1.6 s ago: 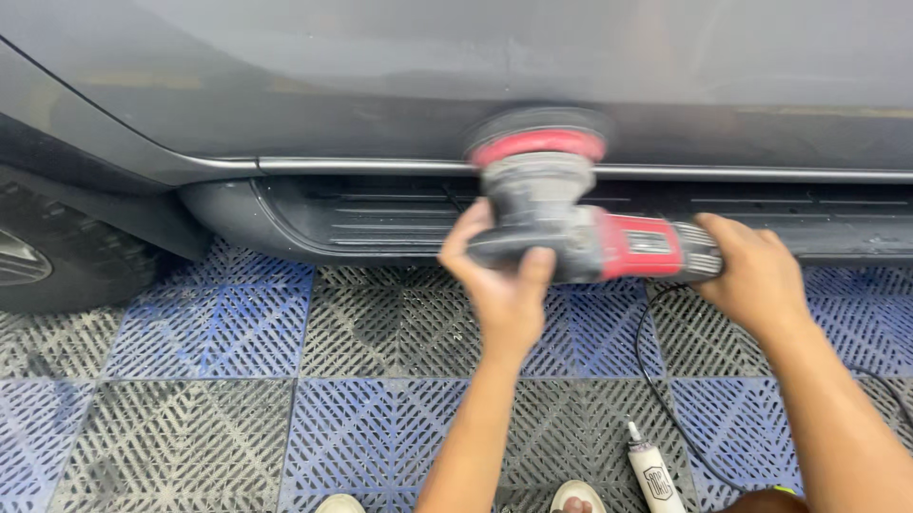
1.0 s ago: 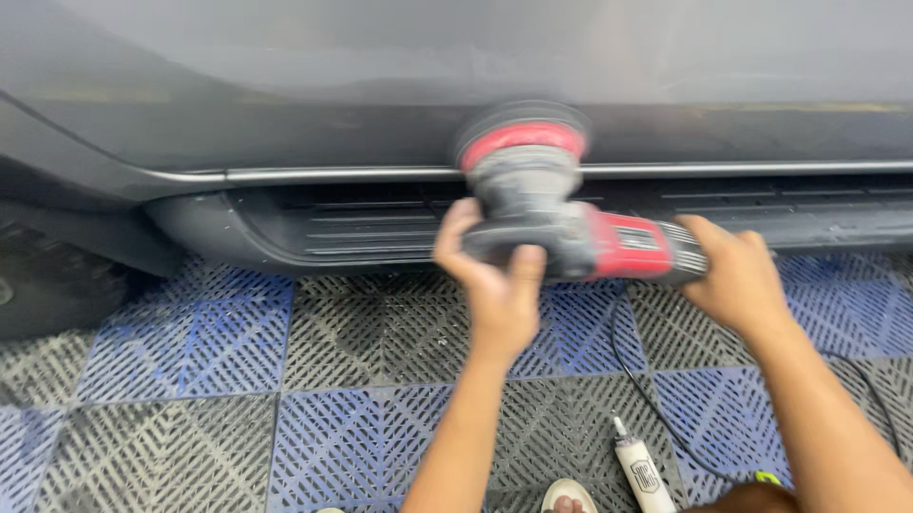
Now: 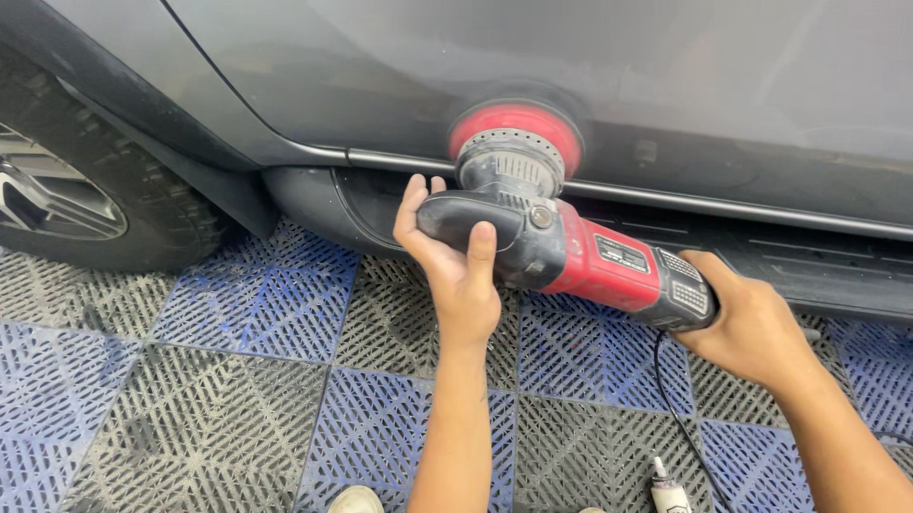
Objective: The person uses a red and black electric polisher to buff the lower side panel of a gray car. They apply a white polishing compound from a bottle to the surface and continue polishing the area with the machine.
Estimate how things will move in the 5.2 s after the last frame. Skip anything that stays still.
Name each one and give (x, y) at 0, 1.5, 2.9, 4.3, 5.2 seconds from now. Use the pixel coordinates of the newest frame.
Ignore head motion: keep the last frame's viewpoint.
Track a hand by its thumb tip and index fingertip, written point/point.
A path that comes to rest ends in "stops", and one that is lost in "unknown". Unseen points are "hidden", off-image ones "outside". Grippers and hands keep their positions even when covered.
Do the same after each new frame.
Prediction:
red and black electric polisher: (568, 245) (595, 252) (342, 224) (508, 249) (532, 255)
left hand: (486, 230)/(420, 187) (526, 234)/(450, 190) (233, 203)/(202, 186) (407, 232)/(367, 212) (433, 237)/(397, 217)
right hand: (670, 324)/(682, 252) (685, 326)/(702, 260) (484, 275)/(476, 227) (614, 296)/(616, 245) (640, 298)/(645, 249)

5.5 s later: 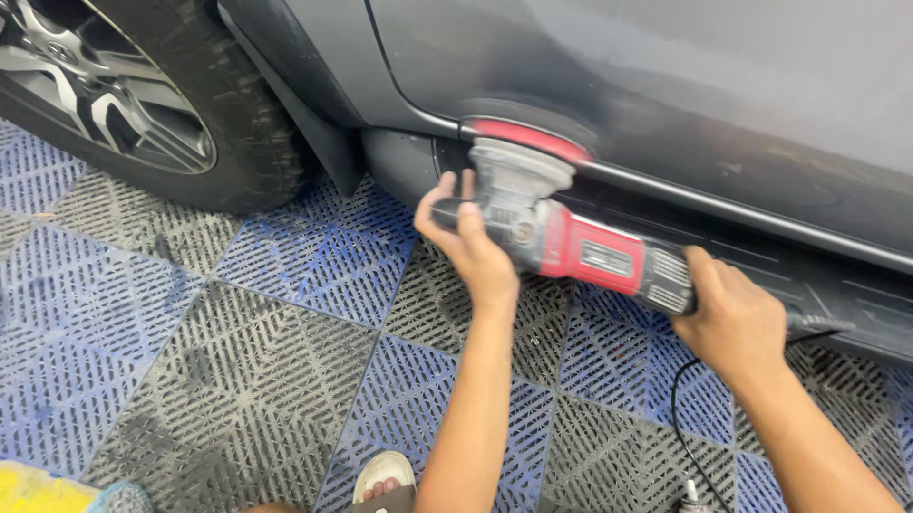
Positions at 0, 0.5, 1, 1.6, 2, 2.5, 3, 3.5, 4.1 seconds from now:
red and black electric polisher: (553, 235) (669, 273) (865, 315) (552, 195) (445, 166) (427, 159) (431, 164) (519, 206) (534, 221)
left hand: (470, 208)/(442, 187) (589, 248)/(548, 221) (880, 334)/(789, 265) (469, 145)/(407, 122) (339, 108)/(291, 91) (318, 98)/(282, 84) (321, 114)/(291, 100) (424, 171)/(391, 160) (438, 190)/(420, 177)
right hand: (685, 294)/(691, 253) (788, 329)/(803, 286) (881, 387)/outside (637, 304)/(658, 204) (561, 271)/(564, 188) (551, 280)/(551, 200) (558, 281)/(551, 200) (623, 298)/(619, 223) (654, 315)/(643, 257)

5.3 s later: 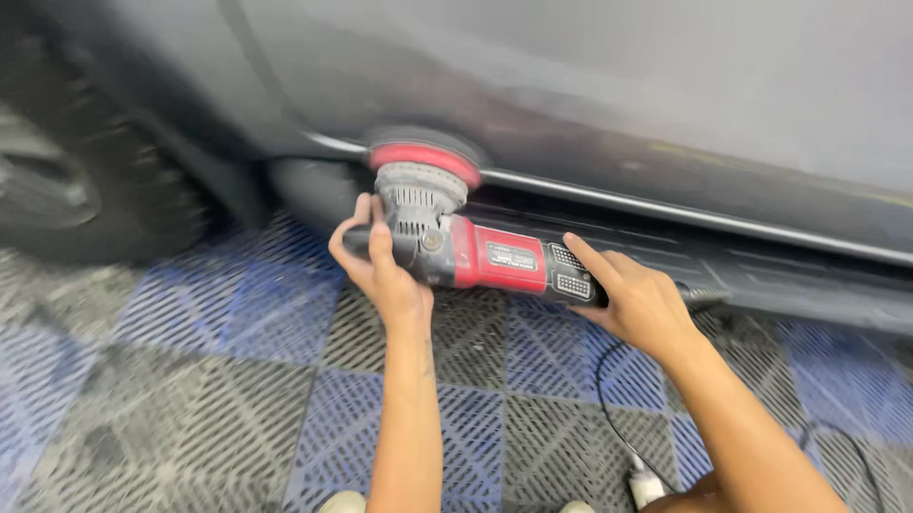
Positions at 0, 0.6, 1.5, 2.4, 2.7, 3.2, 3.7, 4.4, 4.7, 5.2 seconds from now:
red and black electric polisher: (464, 245) (768, 301) (709, 277) (665, 264) (539, 239) (382, 216) (621, 266) (576, 248) (575, 250) (724, 307)
left hand: (380, 227)/(358, 219) (753, 323)/(694, 273) (683, 275)/(615, 243) (634, 238)/(587, 218) (452, 188)/(422, 181) (254, 176)/(243, 170) (552, 243)/(523, 231) (492, 207)/(453, 187) (484, 207)/(449, 191) (646, 280)/(627, 276)
right hand: (574, 312)/(569, 235) (828, 354)/(843, 305) (773, 332)/(781, 280) (714, 322)/(723, 280) (611, 306)/(617, 246) (516, 270)/(512, 215) (705, 311)/(714, 262) (662, 316)/(670, 252) (657, 318)/(669, 255) (774, 363)/(793, 306)

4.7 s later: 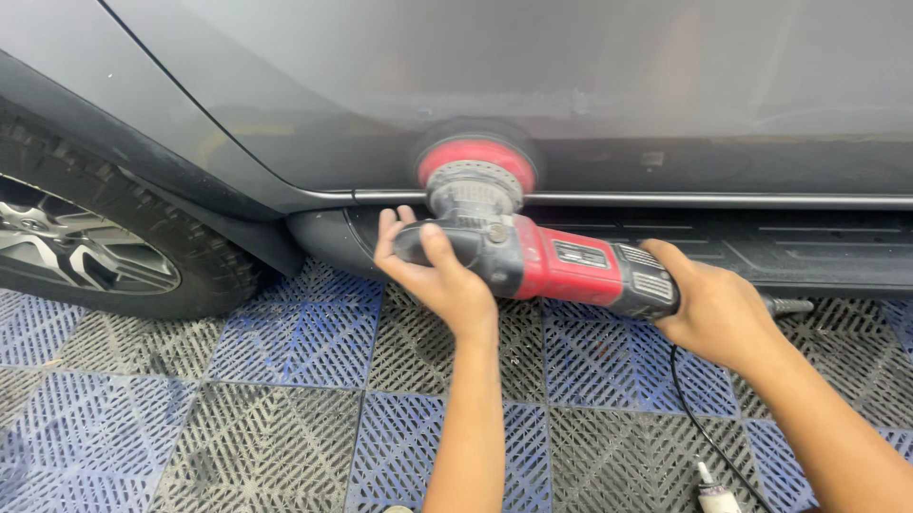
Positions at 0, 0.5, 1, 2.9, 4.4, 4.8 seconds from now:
red and black electric polisher: (528, 254) (732, 288) (696, 439) (577, 408) stops
white polishing compound bottle: (719, 502) (719, 502) (719, 502) hidden (595, 291) (594, 291)
left hand: (427, 229)/(400, 220) (623, 272)/(612, 271) (603, 382)/(620, 374) (496, 144)/(494, 183) (491, 153)/(487, 160) (490, 153)/(484, 161)
right hand: (647, 309)/(647, 243) (827, 345)/(839, 276) outside/(796, 480) (740, 432)/(755, 391) (591, 319)/(601, 265) (593, 322)/(607, 255)

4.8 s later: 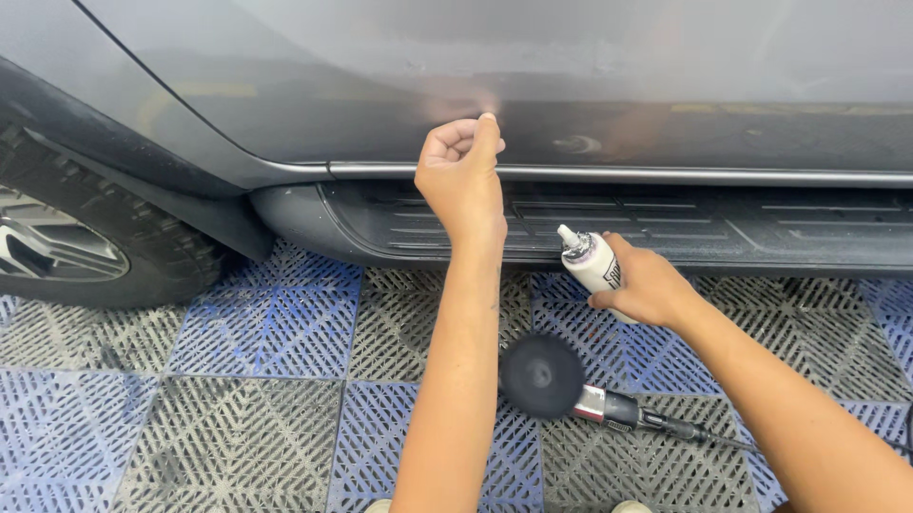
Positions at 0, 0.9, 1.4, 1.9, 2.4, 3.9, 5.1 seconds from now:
left hand: (488, 115)/(481, 125) (487, 115)/(479, 124) (487, 114)/(478, 125) (487, 115)/(479, 124) (486, 114)/(480, 124) (511, 171)/(493, 193) (522, 179)/(496, 186)

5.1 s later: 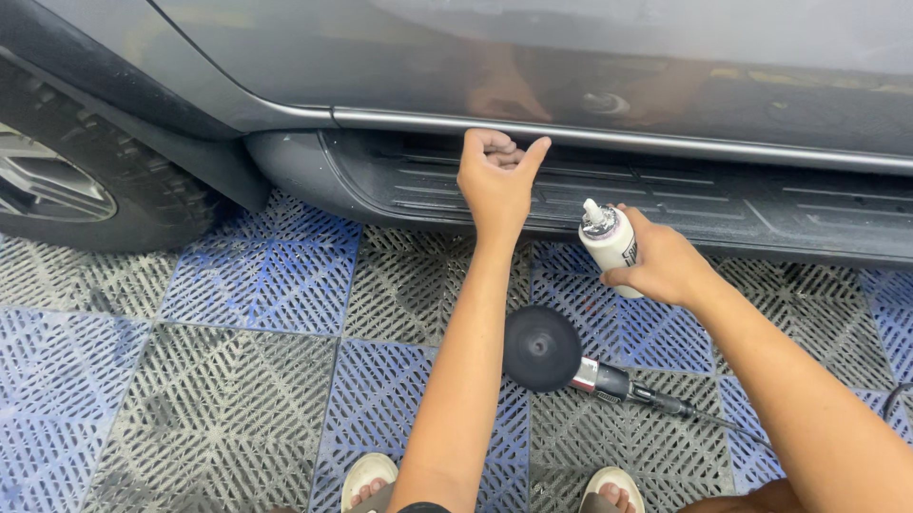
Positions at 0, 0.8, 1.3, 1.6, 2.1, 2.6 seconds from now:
left hand: (538, 141)/(509, 146) (510, 139)/(501, 145) (518, 139)/(500, 143) (456, 144)/(420, 130) (482, 156)/(405, 125) (443, 149)/(368, 118)

